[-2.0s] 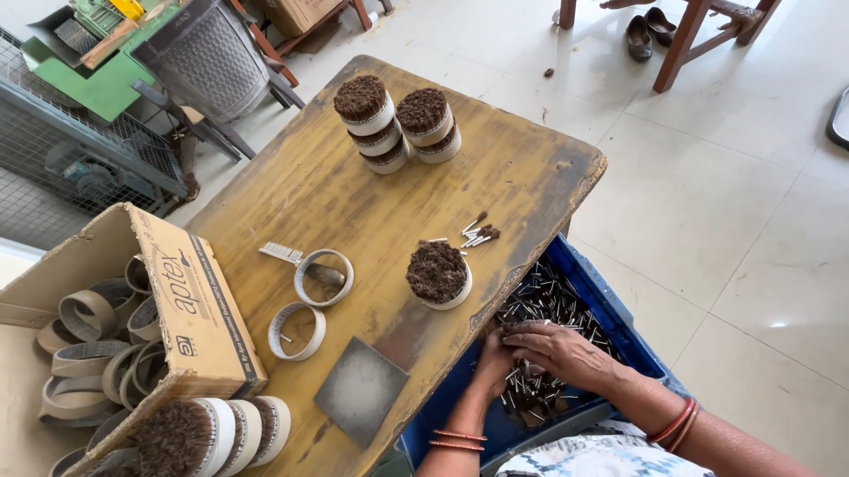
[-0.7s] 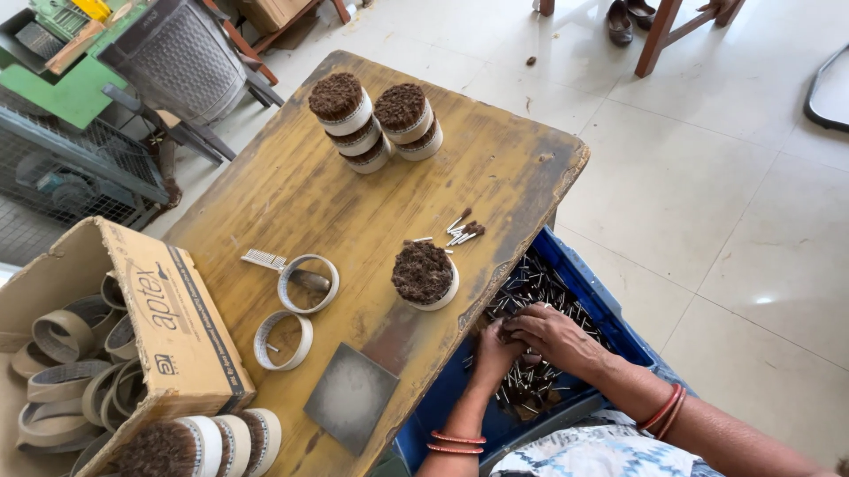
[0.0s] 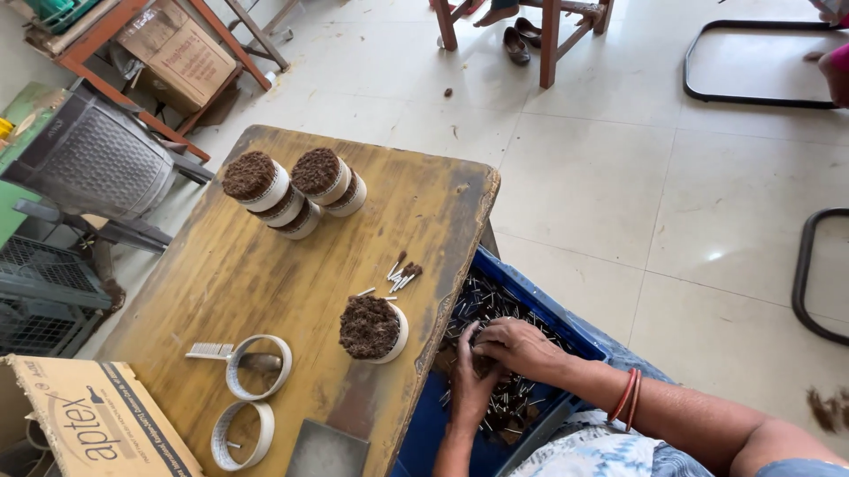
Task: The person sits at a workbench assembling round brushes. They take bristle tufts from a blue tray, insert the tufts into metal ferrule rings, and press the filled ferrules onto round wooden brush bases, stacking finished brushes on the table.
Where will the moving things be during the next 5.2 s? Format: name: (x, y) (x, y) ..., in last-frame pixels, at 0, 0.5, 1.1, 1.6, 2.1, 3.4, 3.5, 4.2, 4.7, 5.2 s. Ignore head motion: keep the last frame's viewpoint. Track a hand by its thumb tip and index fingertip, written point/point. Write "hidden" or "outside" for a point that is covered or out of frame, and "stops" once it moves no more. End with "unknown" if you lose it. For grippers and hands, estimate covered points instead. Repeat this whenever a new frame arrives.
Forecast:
handful of brown bristle tufts: (480, 354) (488, 366) (488, 361) (483, 361) hidden (458, 361) (461, 362) (468, 362) (465, 361) (461, 358)
left hand: (501, 363)/(477, 325) (513, 382)/(467, 323) (511, 376)/(464, 320) (491, 354)/(486, 341) (484, 363)/(482, 352) (447, 343)/(455, 332) (455, 343)/(459, 333) (495, 362)/(490, 337) (492, 357)/(494, 340) (487, 358)/(473, 338)
right hand: (481, 352)/(481, 349) (481, 358)/(483, 356) (480, 353)/(483, 352) (489, 332)/(483, 326) (485, 402)/(455, 371) (478, 380)/(450, 384) (476, 383)/(456, 386) (476, 390)/(444, 353) (474, 389)/(442, 346) (465, 367)/(447, 351)

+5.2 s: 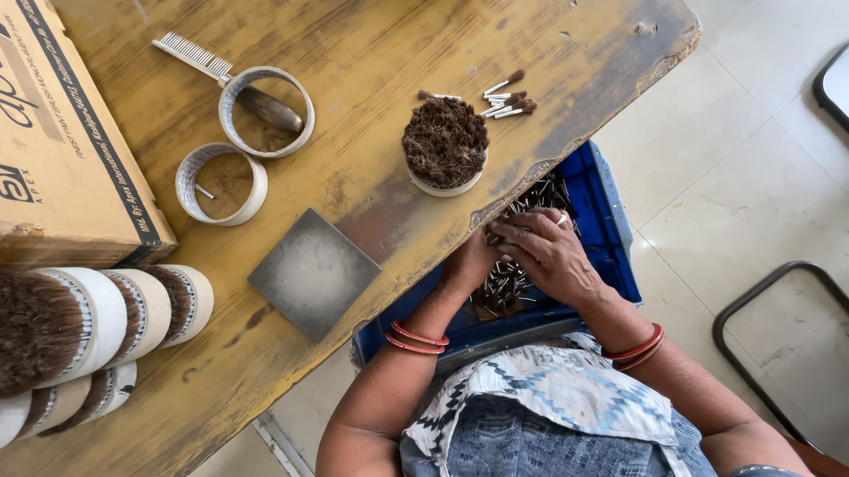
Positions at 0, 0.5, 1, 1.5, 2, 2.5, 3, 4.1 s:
left hand: (513, 247)/(509, 221) (509, 243)/(502, 220) (505, 218)/(512, 210) (527, 254)/(517, 198) (516, 243)/(512, 217) (525, 244)/(523, 229) (509, 229)/(514, 217) (512, 225)/(510, 209)
right hand: (507, 248)/(500, 223) (500, 268)/(491, 255) (514, 247)/(512, 233) (516, 235)/(510, 226) (516, 247)/(509, 233) (521, 229)/(515, 211) (523, 241)/(524, 229) (529, 236)/(530, 223)

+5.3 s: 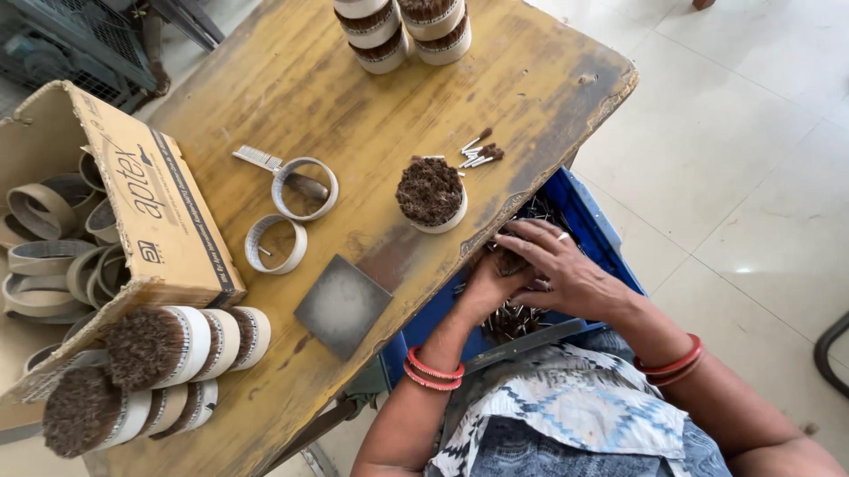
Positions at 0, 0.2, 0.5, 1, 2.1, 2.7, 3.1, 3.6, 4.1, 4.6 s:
ring packed with brown bristle tufts: (431, 195) (431, 195) (431, 195) (431, 195) (431, 195) (398, 213) (424, 203) (424, 198) (424, 200) (418, 210)
handful of brown bristle tufts: (512, 261) (513, 271) (498, 265) (373, 200) (338, 195) (367, 223) hidden hidden hidden hidden
left hand: (537, 276)/(536, 255) (543, 279)/(523, 237) (513, 278)/(473, 191) (393, 190)/(388, 190) (351, 184)/(361, 185) (394, 209)/(339, 147) (449, 255)/(379, 150) (441, 243)/(382, 151) (446, 244)/(377, 148) (437, 248)/(347, 156)
right hand: (513, 301)/(496, 239) (538, 279)/(524, 238) (511, 281)/(487, 247) (451, 218)/(446, 204) (411, 279)/(372, 195) (374, 243)/(357, 231) (449, 232)/(434, 235) (457, 229)/(419, 227) (435, 216)/(424, 219) (417, 283)/(384, 178)

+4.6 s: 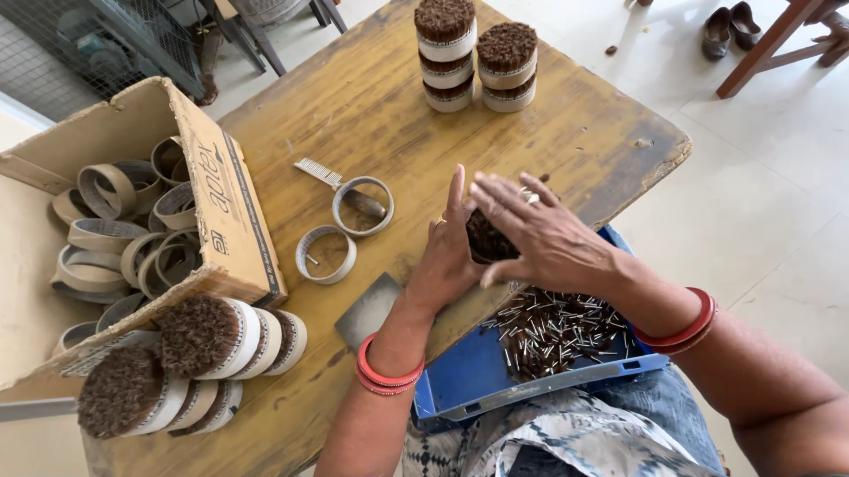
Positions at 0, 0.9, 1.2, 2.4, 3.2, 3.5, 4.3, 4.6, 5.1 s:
ring packed with brown bristle tufts: (490, 235) (505, 225) (510, 228) (477, 226) (479, 229) (479, 228) (476, 223) (482, 216) (482, 219)
left hand: (508, 270)/(448, 172) (542, 227)/(529, 206) (541, 221)/(537, 207) (470, 183)/(492, 186) (472, 187)/(493, 190) (473, 188)/(494, 191) (465, 180)/(489, 185) (506, 198)/(500, 193) (505, 199)/(508, 186)
right hand: (490, 299)/(476, 197) (581, 189)/(569, 200) (578, 189)/(573, 200) (541, 226)/(540, 204) (530, 232)/(527, 212) (531, 230)/(521, 212) (553, 215)/(552, 202) (569, 206)/(564, 177) (541, 220)/(537, 170)

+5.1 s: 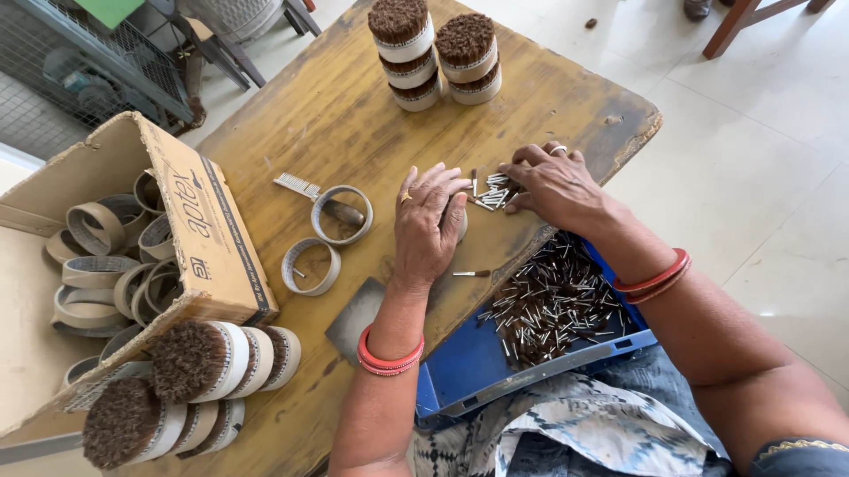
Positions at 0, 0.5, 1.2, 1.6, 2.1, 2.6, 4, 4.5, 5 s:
small bunch of metal-stemmed tufts: (496, 192) (502, 185) (475, 206) hidden hidden hidden hidden hidden hidden
left hand: (467, 198)/(468, 183) (467, 197)/(445, 170) (437, 200)/(454, 193) (460, 261)/(418, 165) (467, 261)/(421, 160) (469, 241)/(387, 156) (491, 215)/(477, 196) (467, 220)/(465, 185) (483, 243)/(440, 164)
right hand: (510, 211)/(501, 162) (510, 189)/(514, 179) (482, 196)/(474, 188) (501, 226)/(489, 221) (472, 236)/(446, 232) (444, 285)/(418, 195) (485, 248)/(491, 220) (497, 237)/(492, 223) (503, 228)/(498, 218)

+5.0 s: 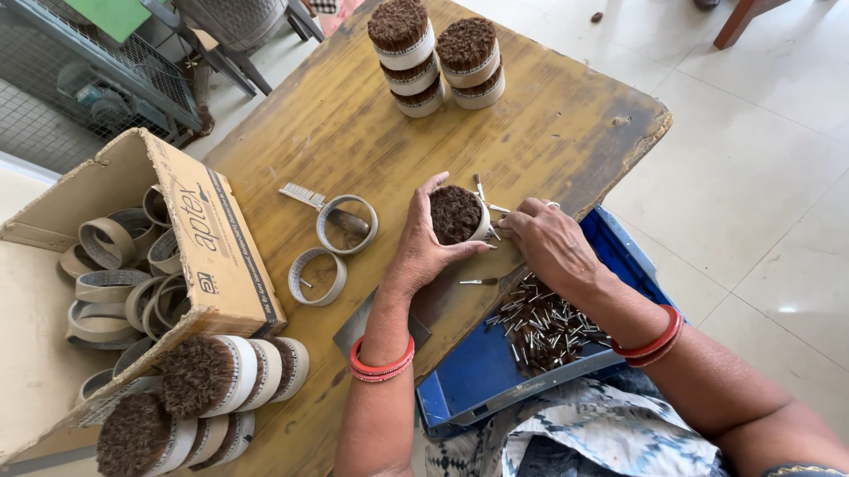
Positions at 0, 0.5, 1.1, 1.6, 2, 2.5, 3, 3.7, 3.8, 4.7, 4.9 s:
ring packed with brown bristle tufts: (459, 216) (461, 215) (473, 211) (469, 220) (456, 220) (405, 212) (412, 219) (447, 232) (445, 231) (460, 228) (468, 220)
left hand: (488, 250)/(443, 173) (484, 251)/(423, 166) (507, 235)/(438, 166) (507, 240)/(482, 184) (472, 208)/(468, 198) (379, 183)/(391, 179) (385, 184)/(402, 182) (430, 195)/(443, 194) (428, 195)/(442, 194) (446, 192)/(456, 192) (474, 192)/(469, 185)
right hand: (509, 234)/(503, 224) (501, 246)/(506, 232) (485, 274)/(473, 173) (508, 192)/(506, 146) (490, 192)/(477, 157) (444, 267)/(435, 203) (523, 308)/(512, 290) (582, 193)/(588, 184) (677, 181)/(673, 163) (610, 196)/(613, 182) (650, 226)/(646, 209)

